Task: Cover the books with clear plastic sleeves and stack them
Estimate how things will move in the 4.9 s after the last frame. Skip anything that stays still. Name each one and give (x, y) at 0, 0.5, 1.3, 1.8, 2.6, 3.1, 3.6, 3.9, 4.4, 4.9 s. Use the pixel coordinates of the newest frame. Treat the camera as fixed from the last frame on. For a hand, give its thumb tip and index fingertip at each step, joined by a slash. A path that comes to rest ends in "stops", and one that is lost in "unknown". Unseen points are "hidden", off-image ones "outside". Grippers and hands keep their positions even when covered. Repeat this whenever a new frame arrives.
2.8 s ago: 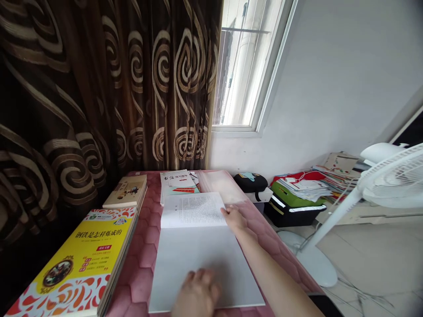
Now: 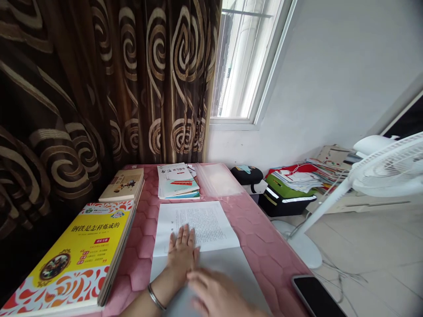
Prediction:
left hand: (195, 249)/(192, 231) (176, 243)/(176, 227) (191, 220)/(190, 206) (180, 215)/(174, 205) (197, 222)/(194, 206) (176, 215)/(173, 205) (174, 234)/(173, 222) (176, 243)/(173, 232) (178, 242)/(173, 232) (180, 242)/(174, 231)

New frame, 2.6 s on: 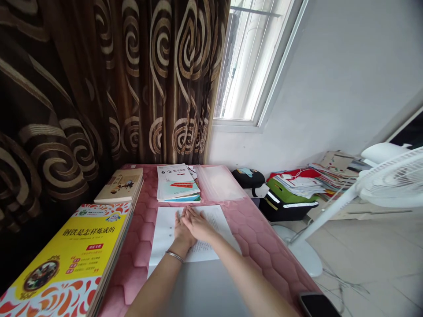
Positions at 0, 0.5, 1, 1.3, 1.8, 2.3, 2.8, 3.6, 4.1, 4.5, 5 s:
left hand: (198, 227)/(194, 210) (176, 219)/(173, 208) (173, 241)/(172, 227) (175, 251)/(172, 237) (177, 249)/(172, 238) (179, 250)/(173, 237) (179, 251)/(173, 236) (174, 251)/(173, 234) (231, 244)/(224, 230) (235, 246)/(226, 230) (236, 246)/(228, 231)
right hand: (187, 216)/(190, 209) (208, 214)/(214, 207) (207, 216)/(213, 207) (165, 240)/(159, 229) (160, 235)/(154, 228) (159, 235)/(153, 227) (157, 232)/(153, 221) (199, 235)/(197, 223) (224, 224)/(225, 227) (218, 203)/(227, 203) (220, 207)/(227, 206)

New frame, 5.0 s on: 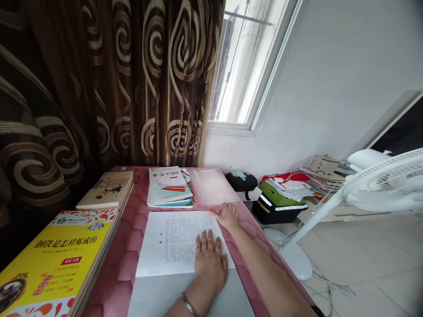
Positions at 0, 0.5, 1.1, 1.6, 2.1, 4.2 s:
white and teal calligraphy workbook in clear sleeve: (185, 270) (185, 270) (185, 269) (186, 269) (187, 268) (210, 274)

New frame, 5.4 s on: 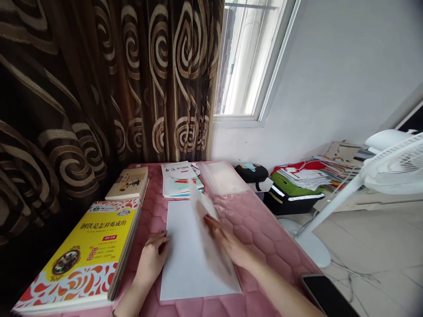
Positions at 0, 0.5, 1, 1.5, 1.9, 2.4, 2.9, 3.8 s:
white and teal calligraphy workbook in clear sleeve: (200, 247) (194, 244) (195, 244) (198, 259) (198, 259) (201, 248) stops
left hand: (165, 244)/(171, 240) (164, 243)/(168, 238) (165, 248)/(171, 247) (160, 239)/(165, 237) (165, 243)/(169, 235) (173, 245)/(177, 236) (166, 256)/(177, 239) (169, 252)/(175, 241)

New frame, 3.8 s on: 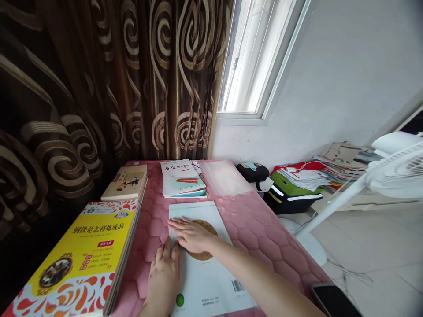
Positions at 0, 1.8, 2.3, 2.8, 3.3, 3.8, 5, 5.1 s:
left hand: (170, 258)/(176, 245) (186, 267)/(177, 274) (234, 257)/(231, 253) (203, 244)/(197, 232) (196, 230)/(188, 217) (195, 216)/(191, 203) unknown
right hand: (177, 240)/(168, 227) (193, 257)/(192, 239) unknown

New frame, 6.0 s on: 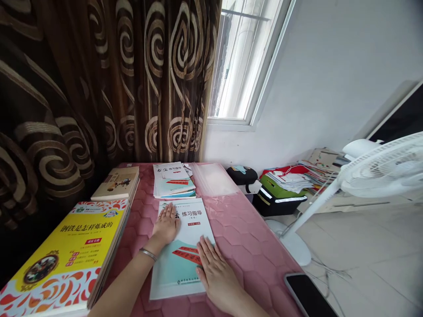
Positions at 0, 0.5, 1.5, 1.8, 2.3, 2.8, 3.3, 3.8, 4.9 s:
white and teal calligraphy workbook in clear sleeve: (184, 243) (188, 243) (185, 240) (186, 240) (186, 240) (187, 241) (188, 241) (188, 240) (190, 201)
left hand: (177, 217)/(173, 205) (178, 219)/(174, 207) (174, 269)/(175, 245) (156, 264)/(164, 246) (158, 233)/(158, 224) (164, 235)/(155, 225) (158, 234)/(154, 230) (168, 242)/(171, 234) (161, 211)/(159, 210)
right hand: (196, 266)/(194, 243) (189, 208)/(190, 200) (198, 259)/(199, 240) (202, 259)/(203, 240) (201, 256)/(203, 241) (203, 232)/(209, 225) (204, 226)/(209, 233) (204, 226)/(209, 233) (218, 206)/(215, 206)

